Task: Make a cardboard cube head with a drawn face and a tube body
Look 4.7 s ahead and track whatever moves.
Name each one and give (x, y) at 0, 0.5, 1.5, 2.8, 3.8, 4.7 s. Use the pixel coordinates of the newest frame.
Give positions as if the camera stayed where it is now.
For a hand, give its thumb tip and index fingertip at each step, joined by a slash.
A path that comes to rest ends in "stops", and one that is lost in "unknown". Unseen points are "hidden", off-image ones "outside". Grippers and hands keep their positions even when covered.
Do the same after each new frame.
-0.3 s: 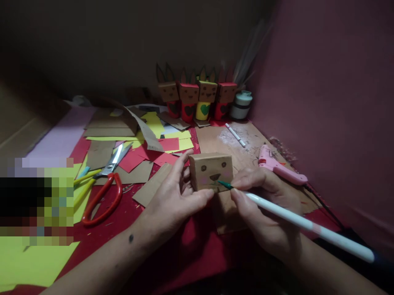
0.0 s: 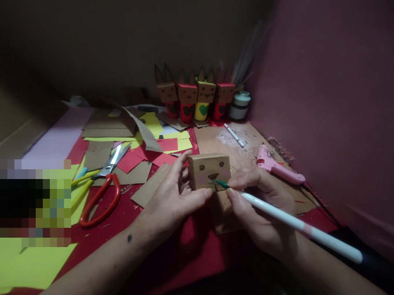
white marker with green tip: (288, 219) (282, 217) (286, 220) (294, 217) (274, 227) (276, 225)
left hand: (217, 186)/(197, 153) (217, 189)/(200, 154) (215, 186)/(201, 155) (215, 184)/(193, 151) (216, 197)/(202, 155) (216, 198)/(202, 156)
right hand: (227, 188)/(235, 196) (224, 189)/(234, 195) (228, 192)/(233, 196) (234, 189)/(239, 192) (217, 195)/(220, 198) (218, 195)/(221, 198)

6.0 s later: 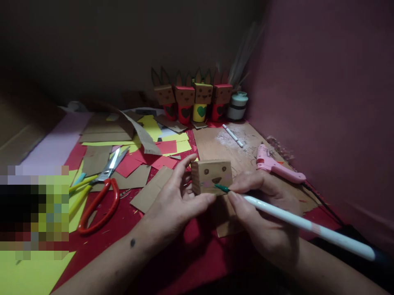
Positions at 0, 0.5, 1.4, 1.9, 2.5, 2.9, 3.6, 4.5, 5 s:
cardboard cube head with drawn face: (212, 177) (211, 176) (212, 177) (204, 178) (205, 179) (204, 177) (201, 176) (224, 156) (225, 159)
white marker with green tip: (294, 220) (281, 220) (289, 210) (302, 207) (289, 212) (297, 212) (295, 210) (252, 145) (311, 161)
left hand: (218, 191)/(198, 156) (217, 193)/(197, 157) (218, 193)/(198, 156) (217, 189)/(189, 149) (219, 189)/(191, 151) (218, 188)/(192, 152) (215, 185)/(188, 151) (184, 171)/(177, 147) (190, 184)/(185, 190)
right hand: (231, 192)/(237, 198) (223, 194)/(228, 200) (230, 192)/(235, 195) (240, 186)/(246, 192) (234, 187)/(241, 195) (238, 187)/(245, 194) (240, 178)/(243, 180) (234, 165)/(235, 140) (268, 139)/(251, 137)

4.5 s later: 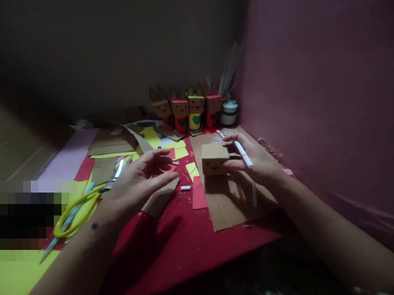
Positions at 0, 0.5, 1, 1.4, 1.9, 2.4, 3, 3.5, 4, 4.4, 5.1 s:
cardboard cube head with drawn face: (215, 159) (218, 161) (218, 161) (218, 161) (218, 161) (218, 161) (218, 161) (218, 161) (218, 161) (218, 161) (203, 162)
white marker with green tip: (239, 147) (279, 156) (246, 177) (237, 181) (236, 189) (242, 183) (223, 136) (225, 139) stops
small white marker cap: (186, 188) (188, 189) (196, 186) (200, 189) (201, 194) (218, 154) (217, 131) stops
left hand: (180, 173)/(174, 154) (188, 187)/(184, 192) (198, 185)/(196, 190) (201, 189)/(200, 195) (198, 193)/(199, 199) (180, 166)/(178, 174) (179, 174)/(180, 178) (178, 175)/(180, 182) (176, 178)/(179, 187) (178, 177)/(180, 184) (196, 171)/(192, 153)
right hand: (224, 166)/(224, 144) (245, 141)/(233, 141) (216, 177)/(223, 182) (209, 183)/(216, 188) (208, 189)/(216, 191) (225, 176)/(217, 171) (221, 136)/(218, 131) unknown

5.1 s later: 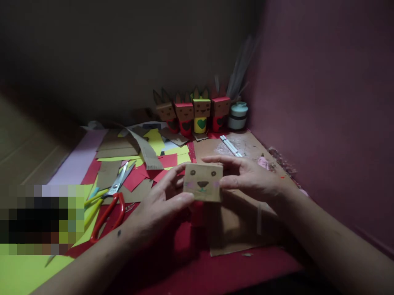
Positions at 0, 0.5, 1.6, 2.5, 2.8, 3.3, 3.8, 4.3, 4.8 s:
cardboard cube head with drawn face: (203, 182) (200, 182) (212, 174) stops
left hand: (195, 191)/(193, 166) (196, 190)/(188, 170) (193, 194)/(195, 194) (194, 209)/(195, 217) (193, 203)/(191, 213) (193, 198)/(198, 206) (189, 201)/(197, 190) (190, 203)/(196, 190) (175, 184)/(178, 176)
right hand: (215, 191)/(201, 163) (205, 204)/(200, 166) (215, 190)/(201, 188) (202, 208)/(199, 217) (201, 203)/(195, 209) (200, 205)/(193, 206) (193, 215)/(192, 221) (198, 215)/(194, 228) (153, 286)/(165, 288)

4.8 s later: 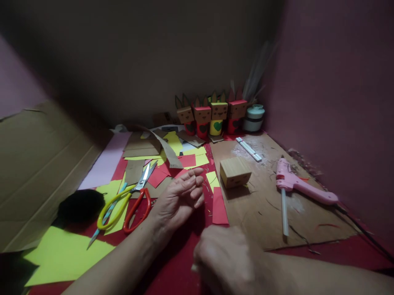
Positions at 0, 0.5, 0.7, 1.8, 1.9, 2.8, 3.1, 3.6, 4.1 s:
cardboard cube head with drawn face: (235, 172) (235, 172) (235, 172) (233, 163) stops
left hand: (202, 178)/(201, 171) (207, 183)/(206, 176) (208, 183)/(208, 179) (205, 198)/(212, 179) (203, 195)/(212, 177) (215, 195)/(209, 184) (217, 196)/(212, 186) (213, 192)/(211, 180) (210, 183)/(209, 183)
right hand: (189, 267)/(196, 273) (207, 229)/(185, 221) (248, 180)/(225, 150) (235, 171)/(234, 151) (234, 171)/(232, 151) (221, 193)/(219, 197) (227, 195)/(225, 202) (221, 222)/(216, 235) (199, 268)/(197, 275)

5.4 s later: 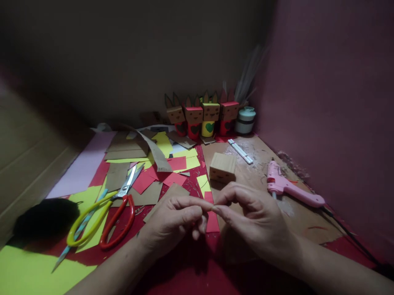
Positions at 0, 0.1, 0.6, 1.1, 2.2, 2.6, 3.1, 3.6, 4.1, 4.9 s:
cardboard cube head with drawn face: (223, 168) (223, 168) (223, 168) (223, 168) (222, 167) (230, 159) (223, 167) stops
left hand: (204, 209)/(213, 211) (204, 210)/(214, 213) (213, 233)/(223, 208) (206, 222)/(227, 202) (194, 186)/(194, 183) (195, 190)/(196, 188) (209, 199)/(206, 197) (211, 197)/(204, 198) (204, 198)/(201, 200) (195, 196)/(189, 199)
right hand: (217, 204)/(217, 212) (219, 205)/(219, 215) (230, 205)/(230, 212) (235, 191)/(235, 199) (227, 178)/(220, 152) (233, 168)/(233, 146) (230, 176)/(223, 157) (227, 175)/(225, 150) (233, 170)/(230, 145) (232, 172)/(230, 147)

